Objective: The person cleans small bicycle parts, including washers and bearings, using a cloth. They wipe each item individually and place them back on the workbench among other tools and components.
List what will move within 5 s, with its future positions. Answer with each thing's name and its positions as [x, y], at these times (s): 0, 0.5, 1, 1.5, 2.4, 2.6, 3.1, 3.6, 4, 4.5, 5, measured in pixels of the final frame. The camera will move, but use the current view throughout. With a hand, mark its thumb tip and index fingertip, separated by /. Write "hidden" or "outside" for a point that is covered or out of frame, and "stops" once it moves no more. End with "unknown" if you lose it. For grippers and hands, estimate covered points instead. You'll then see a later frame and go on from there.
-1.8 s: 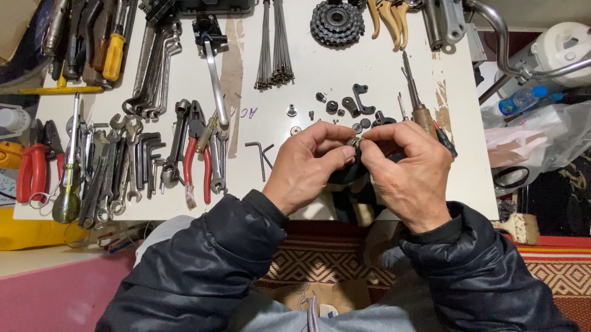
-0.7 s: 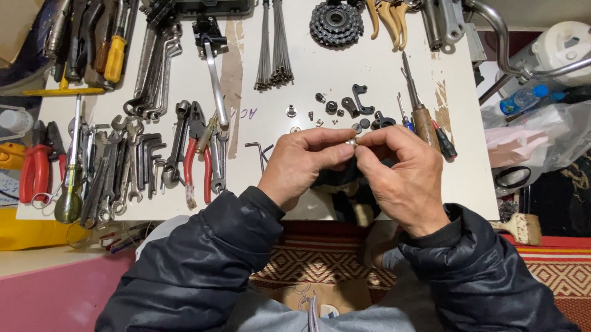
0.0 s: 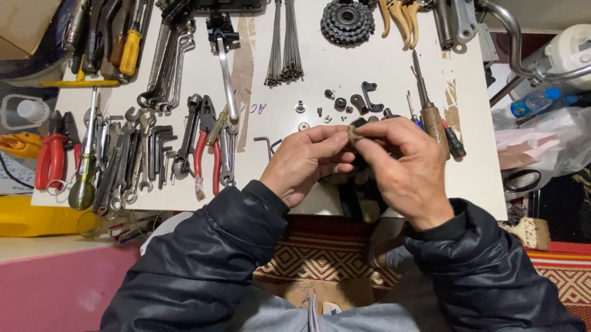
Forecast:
camouflage cloth: [356, 184] [356, 184] [361, 182] [352, 208] [375, 196] [366, 177] [350, 154] [357, 156] [365, 154] [365, 162] [360, 165]
notched silver metal ring: [353, 135] [335, 130] [329, 141] [343, 142] [350, 126] hidden hidden hidden [353, 108] [368, 122] [363, 117]
left hand: [344, 133]/[351, 132] [329, 126]/[334, 126] [326, 134]/[330, 136] [336, 143]/[348, 141] [339, 118]/[347, 118] [344, 115]/[350, 113] [348, 110]/[352, 109] [355, 110]/[356, 108] [344, 104]/[353, 101] [359, 116]/[368, 115] [355, 109]/[365, 109]
right hand: [358, 140]/[356, 130] [348, 184]/[367, 172] [379, 156]/[379, 150] [352, 160]/[349, 145] [364, 137]/[365, 124] [359, 128]/[357, 120] [362, 115]/[361, 115] [363, 115]/[364, 112] [377, 110]/[379, 103] [384, 103]/[383, 98] [373, 114]/[379, 108]

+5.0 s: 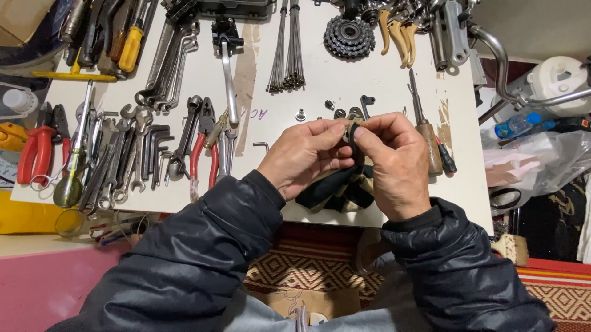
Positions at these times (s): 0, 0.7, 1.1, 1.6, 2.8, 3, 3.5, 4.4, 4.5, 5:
right hand: [356, 130]/[362, 125] [353, 133]/[363, 129] [359, 132]/[368, 127] [347, 134]/[358, 130] [351, 131]/[358, 120] [353, 132]/[355, 123] [355, 135]/[354, 129] [371, 122]/[373, 113] [364, 126]/[365, 115] [354, 134]/[353, 126]

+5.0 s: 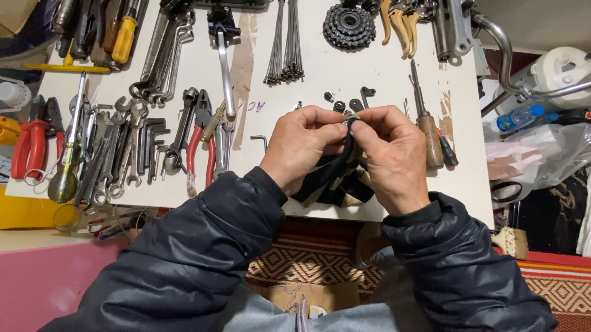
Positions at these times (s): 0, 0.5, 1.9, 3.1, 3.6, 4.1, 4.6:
notched silver metal ring: [346, 124] hidden [354, 127] hidden [357, 130] [350, 126] [345, 129]
right hand: [355, 126]/[354, 118] [359, 133]/[360, 125] [367, 121]/[368, 110] [356, 129]/[361, 115] [358, 130]/[366, 122] [360, 133]/[358, 124] [355, 134]/[355, 128]

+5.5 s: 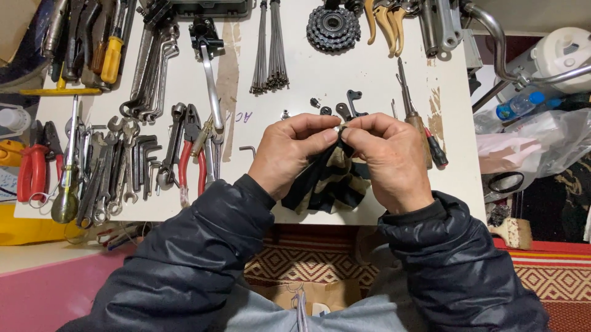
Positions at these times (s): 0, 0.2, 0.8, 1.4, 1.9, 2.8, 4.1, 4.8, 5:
camouflage cloth: [329, 177] [328, 177] [328, 178] [327, 177] [329, 172] [323, 176] [320, 178] [315, 174] [315, 175]
notched silver metal ring: [338, 130] [338, 130] [340, 133] [338, 135] [335, 133] [330, 139] [327, 134] stops
left hand: [335, 134]/[333, 120] [336, 133]/[335, 123] [336, 140]/[334, 124] [339, 140]/[336, 123] [329, 135]/[332, 122] [323, 138]/[326, 127] stops
right hand: [344, 137]/[344, 132] [345, 139]/[344, 134] [343, 138]/[347, 132] [348, 139]/[349, 131] [347, 135]/[349, 128] [340, 142]/[340, 137] [333, 149]/[335, 143] [331, 139]/[329, 136] [329, 141]/[329, 140]

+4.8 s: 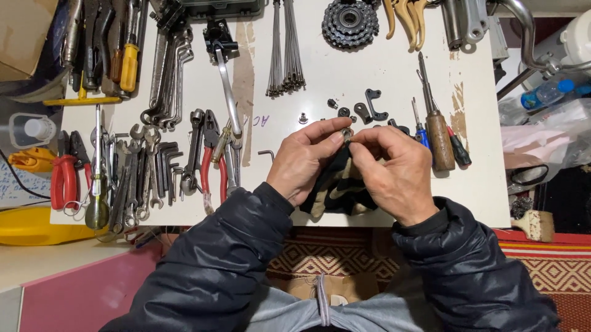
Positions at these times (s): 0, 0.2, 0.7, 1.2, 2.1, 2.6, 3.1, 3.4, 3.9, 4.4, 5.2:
camouflage cloth: [340, 182] [340, 182] [343, 183] [345, 183] [416, 154] [410, 157] [413, 156] [405, 158] [402, 160] [394, 160] [379, 162]
notched silver metal ring: [346, 134] [350, 136] [350, 137] [352, 143] [288, 126] stops
tiny metal pawl: [332, 128] [332, 128] [332, 128] [332, 128] [332, 128] [332, 128] [332, 128] [332, 128] [331, 130] [345, 128] [379, 123]
left hand: [343, 136]/[345, 122] [346, 139]/[346, 124] [348, 140]/[347, 126] [351, 146]/[352, 135] [278, 124]/[289, 123] [285, 124]/[291, 125] [301, 107]/[301, 109] [324, 134]/[326, 129] [323, 134]/[322, 132] [328, 132]/[325, 136] [359, 127]/[367, 119]
right hand: [356, 145]/[354, 143] [354, 147]/[354, 146] [355, 148]/[352, 146] [359, 145]/[358, 142] [497, 112]/[495, 106] [486, 117]/[486, 106] [495, 114]/[492, 106] [478, 116]/[474, 107] [474, 119]/[469, 112] [460, 121]/[457, 114] [412, 144]/[406, 128]

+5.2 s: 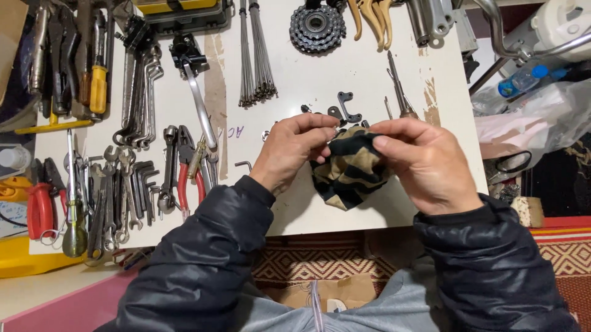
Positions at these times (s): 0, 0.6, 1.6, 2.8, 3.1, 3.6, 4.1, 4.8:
camouflage cloth: [351, 166] [349, 177] [346, 176] [342, 183] [343, 178] [351, 176] [345, 180] [348, 180]
tiny metal pawl: [336, 131] hidden [348, 151] hidden hidden [344, 146] hidden hidden
left hand: [328, 133]/[337, 125] [344, 157]/[340, 141] [339, 154]/[335, 138] [343, 150]/[349, 135] [340, 148]/[343, 136] [339, 151]/[347, 135] [340, 146]/[343, 136] [348, 152]/[348, 141]
right hand: [381, 146]/[374, 131] [355, 148]/[351, 134] [359, 148]/[353, 134] [355, 149]/[353, 141] [355, 147]/[355, 137] [374, 141]/[375, 130] [355, 144]/[358, 133] [357, 151]/[363, 137]

